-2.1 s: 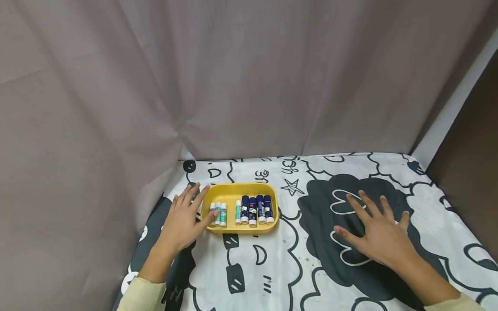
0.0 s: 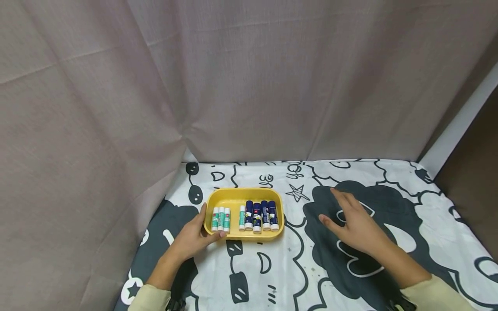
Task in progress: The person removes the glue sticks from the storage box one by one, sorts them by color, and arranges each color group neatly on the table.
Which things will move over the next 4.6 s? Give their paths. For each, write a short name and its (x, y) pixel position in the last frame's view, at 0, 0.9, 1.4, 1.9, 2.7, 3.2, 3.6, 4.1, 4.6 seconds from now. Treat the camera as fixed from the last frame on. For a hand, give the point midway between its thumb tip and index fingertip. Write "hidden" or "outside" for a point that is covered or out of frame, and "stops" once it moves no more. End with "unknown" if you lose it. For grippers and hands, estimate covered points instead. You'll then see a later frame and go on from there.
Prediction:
right hand: (332, 201) (307, 199) (290, 201) (273, 203) (259, 212) (261, 208) (262, 209) (257, 213) (256, 215)

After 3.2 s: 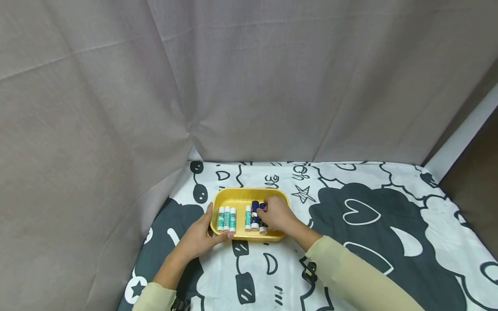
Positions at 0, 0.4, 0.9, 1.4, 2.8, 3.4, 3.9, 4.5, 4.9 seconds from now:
blue glue stick with red-marked label: (263, 218) (262, 219) (258, 221) (257, 223) (269, 207) (290, 209) (306, 212) (316, 219) (316, 221)
right hand: (268, 209) (268, 209) (263, 213) (262, 215) (276, 195) (296, 198) (313, 202) (322, 210) (324, 211)

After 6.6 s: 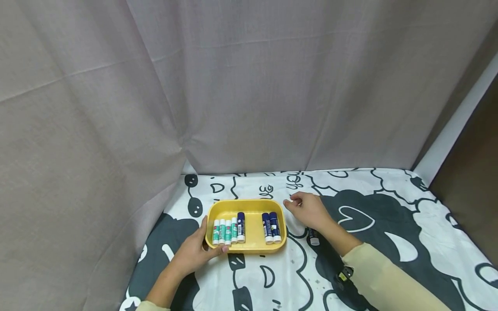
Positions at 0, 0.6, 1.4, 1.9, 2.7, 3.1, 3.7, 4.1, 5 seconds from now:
blue glue stick: (241, 227) (241, 227) (241, 227) (241, 227) (241, 227) (241, 227) (244, 225) (247, 221) (262, 216)
right hand: (295, 200) (278, 200) (263, 209) (254, 217) (248, 221) (249, 220) (250, 216) (254, 211) (269, 206)

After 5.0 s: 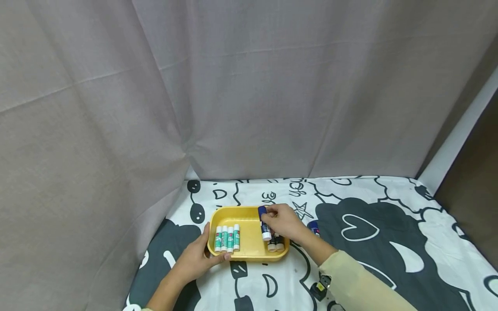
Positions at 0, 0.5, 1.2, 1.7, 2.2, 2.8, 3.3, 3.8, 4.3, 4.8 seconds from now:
blue glue stick: (265, 223) (277, 223) (294, 227) (309, 230) (321, 233) (327, 236) stops
right hand: (272, 212) (283, 213) (301, 217) (315, 220) (327, 223) (334, 227) (333, 226) (331, 215) (314, 211) (294, 211)

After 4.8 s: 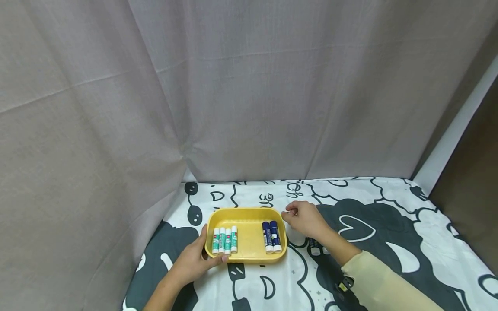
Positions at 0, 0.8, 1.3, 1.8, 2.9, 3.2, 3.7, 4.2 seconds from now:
blue glue stick: (268, 237) (268, 237) (267, 237) (264, 237) (260, 235) (259, 235) (259, 229) (271, 227)
right hand: (292, 212) (270, 225) (270, 225) (269, 227) (264, 232) (264, 233) (264, 226) (276, 222)

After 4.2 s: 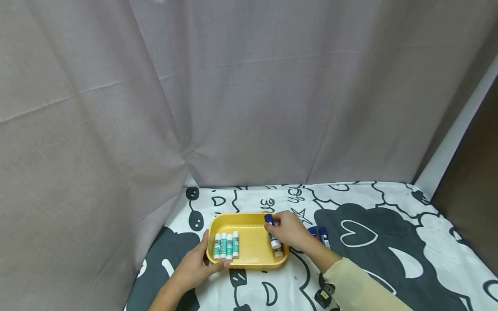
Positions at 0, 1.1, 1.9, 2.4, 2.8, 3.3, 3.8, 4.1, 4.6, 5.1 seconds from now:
blue glue stick: (272, 232) (307, 231) (335, 239) (340, 242) (339, 242) (340, 243) stops
right hand: (278, 227) (310, 226) (338, 230) (344, 234) (344, 232) (344, 230) (332, 215) (319, 213) (299, 214) (284, 220)

